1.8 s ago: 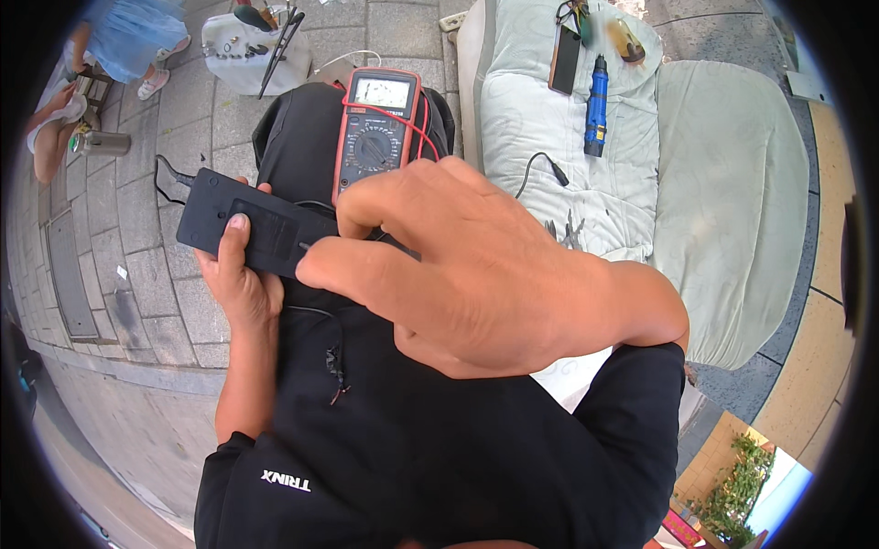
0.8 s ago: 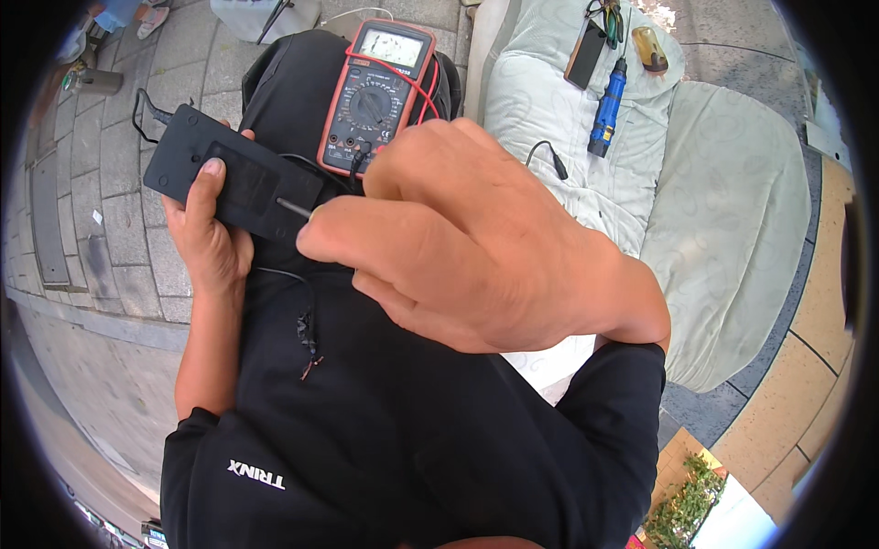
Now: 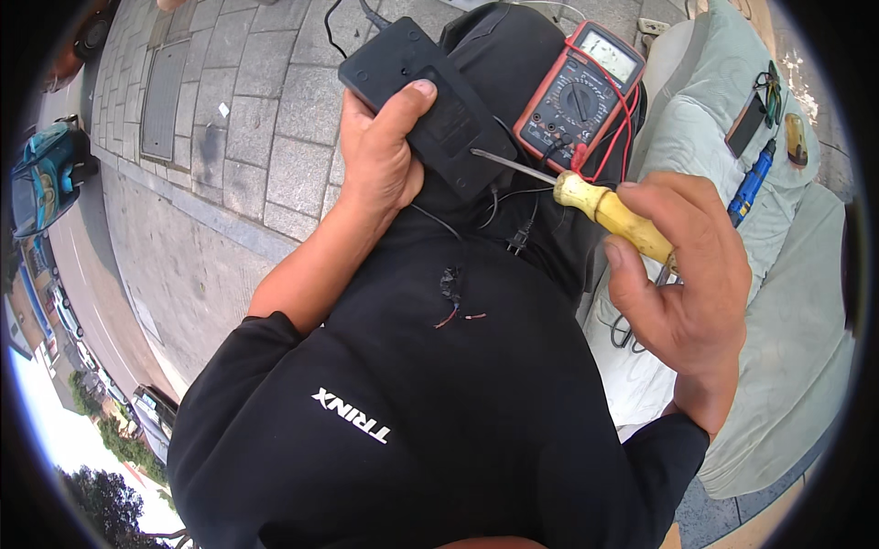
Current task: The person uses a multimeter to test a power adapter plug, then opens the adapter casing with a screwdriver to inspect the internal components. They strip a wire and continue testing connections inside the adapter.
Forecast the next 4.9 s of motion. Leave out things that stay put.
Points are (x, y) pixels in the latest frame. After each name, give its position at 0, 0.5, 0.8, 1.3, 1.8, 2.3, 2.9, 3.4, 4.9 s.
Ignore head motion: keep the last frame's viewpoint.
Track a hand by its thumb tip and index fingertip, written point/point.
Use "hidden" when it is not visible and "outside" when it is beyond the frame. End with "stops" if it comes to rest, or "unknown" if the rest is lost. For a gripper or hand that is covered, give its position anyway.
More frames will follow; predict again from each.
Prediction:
black power adapter with circuit board: (429, 110) (424, 114) (431, 111) (425, 107) (432, 108) (393, 82) (432, 110) (449, 121) (503, 179)
yellow-handled screwdriver: (588, 199) (724, 264) (716, 266) (699, 268) stops
black adapter cable: (331, 19) (349, 5) (341, 13) (316, 41) (319, 40) (327, 1) outside outside (425, 107)
left hand: (419, 85)/(413, 57) (413, 85)/(413, 53) (418, 86)/(417, 57) (429, 94)/(419, 65) (446, 100)/(411, 62) (428, 131)/(391, 66) (372, 104)/(431, 41) (414, 135)/(433, 65) (455, 167)/(473, 113)
right hand: (625, 254)/(625, 201) (722, 276)/(723, 271) (694, 215)/(699, 207) (483, 168)/(491, 157) (532, 94)/(513, 94) (418, 103)/(444, 95) (730, 163)/(727, 170) (737, 161)/(734, 153) (516, 198)/(500, 140)

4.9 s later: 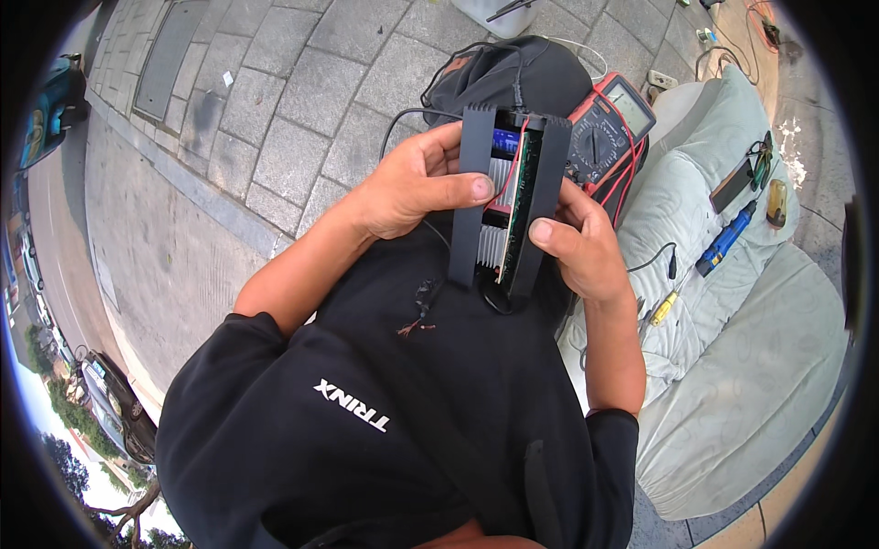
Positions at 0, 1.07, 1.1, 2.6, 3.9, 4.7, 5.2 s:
black power adapter with circuit board: (525, 206) (595, 225) (599, 226) (623, 226) (608, 213) (599, 210) (598, 205)
black plastic adapter cover: (471, 195) (427, 188) (428, 190) (523, 239) stops
black adapter cable: (396, 121) (396, 121) (396, 121) (413, 129) (453, 121) (454, 123) (438, 117)
left hand: (494, 189)/(504, 139) (416, 183)/(424, 101) (414, 181)/(418, 101) (554, 200)/(568, 187) (561, 161)/(582, 151) (542, 142)/(573, 145) (544, 152)/(564, 145)
right hand: (537, 225)/(521, 168) (604, 263)/(558, 188) (615, 267)/(564, 189) (668, 234)/(595, 192) (639, 228)/(606, 224) (632, 223)/(600, 213) (637, 210)/(618, 189)

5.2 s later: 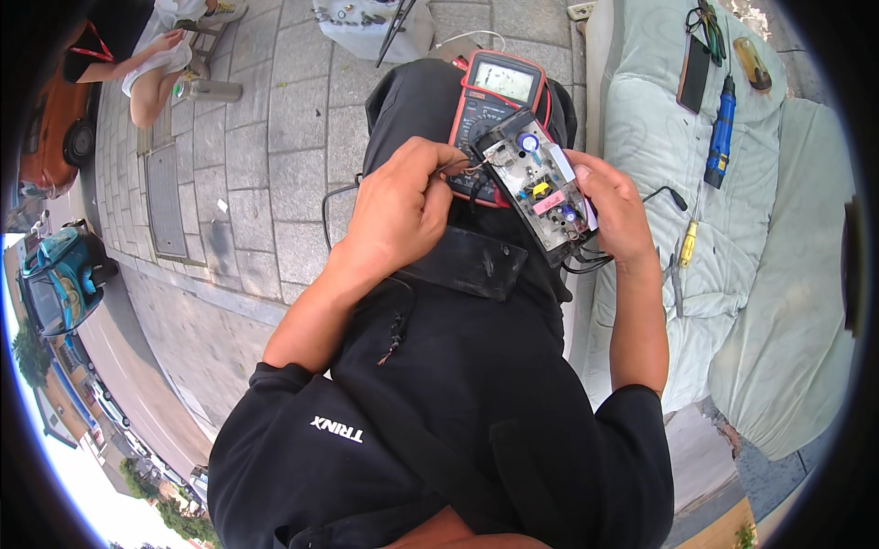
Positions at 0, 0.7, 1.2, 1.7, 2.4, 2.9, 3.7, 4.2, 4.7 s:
black power adapter with circuit board: (538, 187) (516, 197) (502, 197) hidden hidden hidden (487, 183) (488, 183) (564, 181)
black adapter cable: (327, 206) (329, 198) (326, 201) (329, 202) (326, 202) (327, 208) (325, 213) (400, 186) (407, 194)
left hand: (441, 174)/(454, 158) (460, 179)/(457, 192) (436, 173)/(441, 181) (433, 174)/(437, 179) (423, 165)/(426, 164) (433, 159)/(444, 161) (428, 155)/(446, 159) (386, 176)/(396, 156) (394, 201)/(399, 187)
right hand: (577, 170)/(554, 157) (529, 212)/(536, 163) (514, 193)/(525, 135) (465, 173)/(460, 158) (457, 170)/(450, 160) (459, 165)/(457, 153) (471, 169)/(453, 145) (537, 112)/(523, 43) (582, 194)/(582, 127)

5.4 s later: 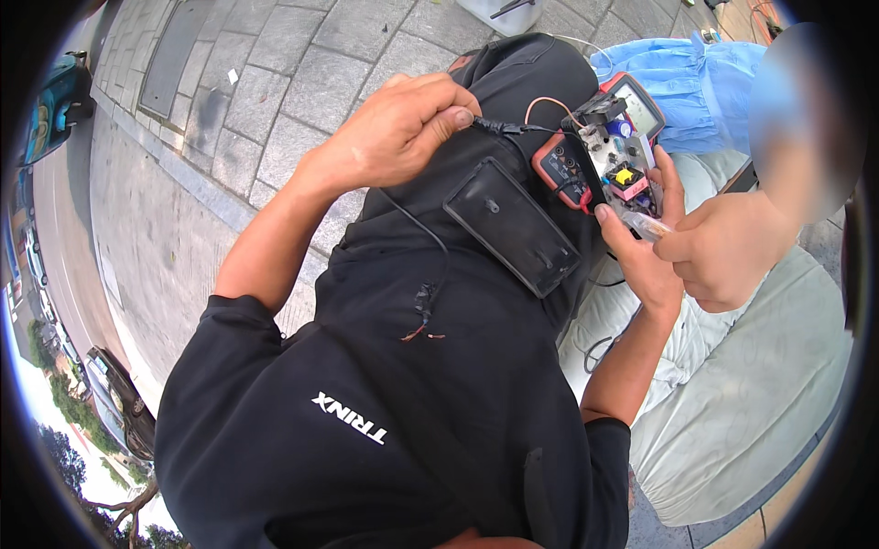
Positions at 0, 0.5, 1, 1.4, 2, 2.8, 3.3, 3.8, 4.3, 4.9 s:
black power adapter with circuit board: (615, 162) (595, 145) stops
black adapter cable: (483, 124) (453, 117) (464, 127) (492, 133) (487, 160) (488, 167) (414, 131) (381, 150) (267, 171) (395, 202)
left hand: (467, 117)/(470, 115) (437, 111)/(439, 114) (449, 131)/(446, 120) (474, 141)/(477, 127) (492, 168)/(499, 146) (473, 134)/(463, 136) (383, 144)/(389, 137) (315, 89)/(324, 72) (298, 78)/(306, 51) (355, 91)/(385, 77)
right hand: (610, 208)/(657, 148) (597, 179)/(640, 120) (521, 138)/(511, 111) (519, 150)/(513, 126) (501, 183)/(504, 150) (508, 191)/(514, 167) (532, 175)/(539, 144) (505, 241)/(487, 208) (470, 289)/(479, 217) (498, 182)/(471, 205)

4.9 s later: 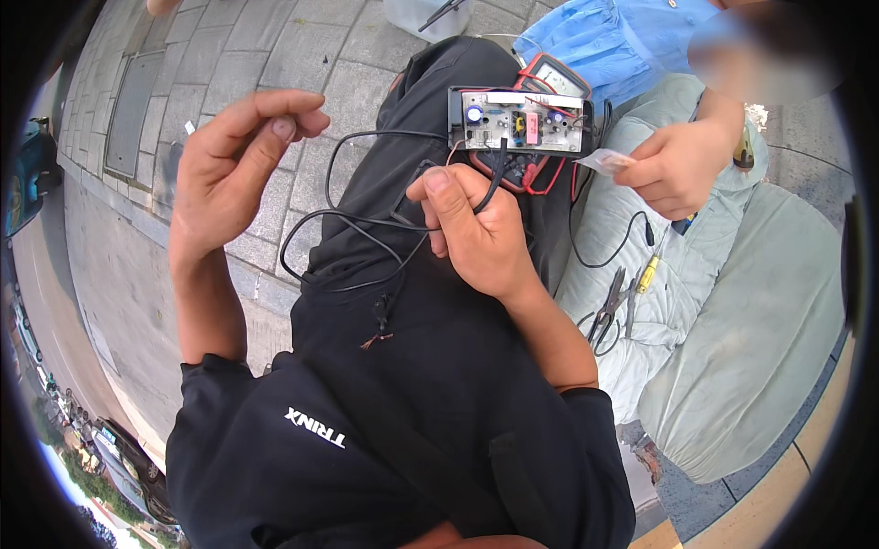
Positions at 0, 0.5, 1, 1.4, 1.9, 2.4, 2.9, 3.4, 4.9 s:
black adapter cable: (343, 215) (468, 176) (454, 182) (461, 175) (451, 163) (438, 169) (390, 184) (372, 191) (431, 180)
left hand: (289, 122)/(313, 104) (451, 203)/(448, 197) (441, 178)/(457, 192) (443, 195)/(451, 191) (423, 174)/(419, 147) (419, 184)/(429, 166) (381, 203)/(382, 188) (359, 196)/(355, 182) (399, 177)/(414, 161)
right hand: (432, 178)/(415, 206) (405, 223)/(402, 204) (477, 156)/(459, 154) (495, 130)/(478, 141) (489, 138)/(467, 165) (464, 147)/(440, 173) (402, 185)/(420, 194) (380, 204)/(392, 220) (463, 212)/(446, 237)

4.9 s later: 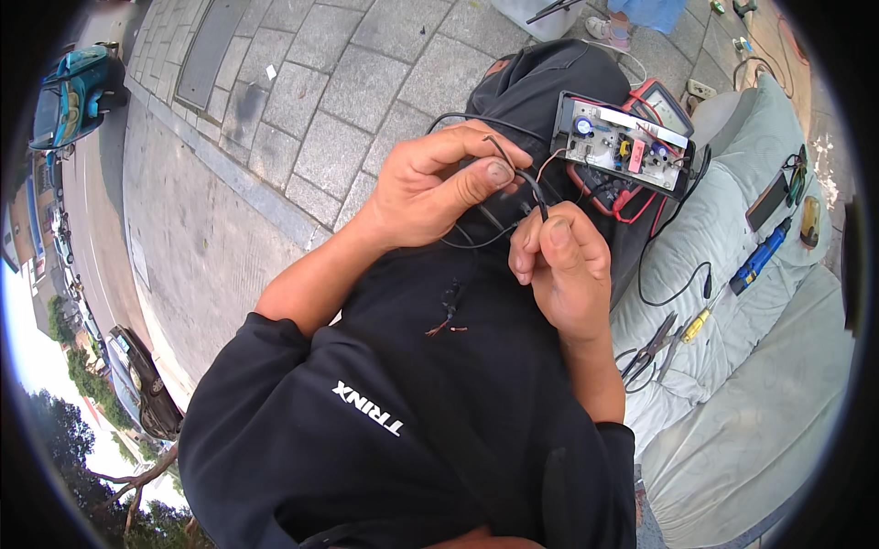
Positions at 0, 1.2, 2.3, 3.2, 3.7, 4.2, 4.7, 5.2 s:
grey wire stripper pliers: (669, 354) (669, 354) (668, 393) (575, 251) (572, 249) (725, 324) (577, 269) (572, 262)
black adapter cable: (530, 185) (512, 229) (564, 233) (554, 205) (550, 184) (534, 207) (570, 215) (561, 220)
left hand: (498, 174)/(516, 161) (505, 195)/(495, 192) (564, 241)/(573, 236) (549, 209)/(559, 200) (551, 204)/(561, 195) (533, 216)/(532, 214) (551, 223)/(574, 207) (547, 229)/(576, 217)
right hand: (555, 227)/(531, 247) (637, 239)/(622, 239) (669, 398)/(676, 389) (570, 290)/(603, 236) (565, 285)/(594, 239) (682, 315)/(700, 294) (568, 310)/(599, 260) (565, 300)/(596, 253)

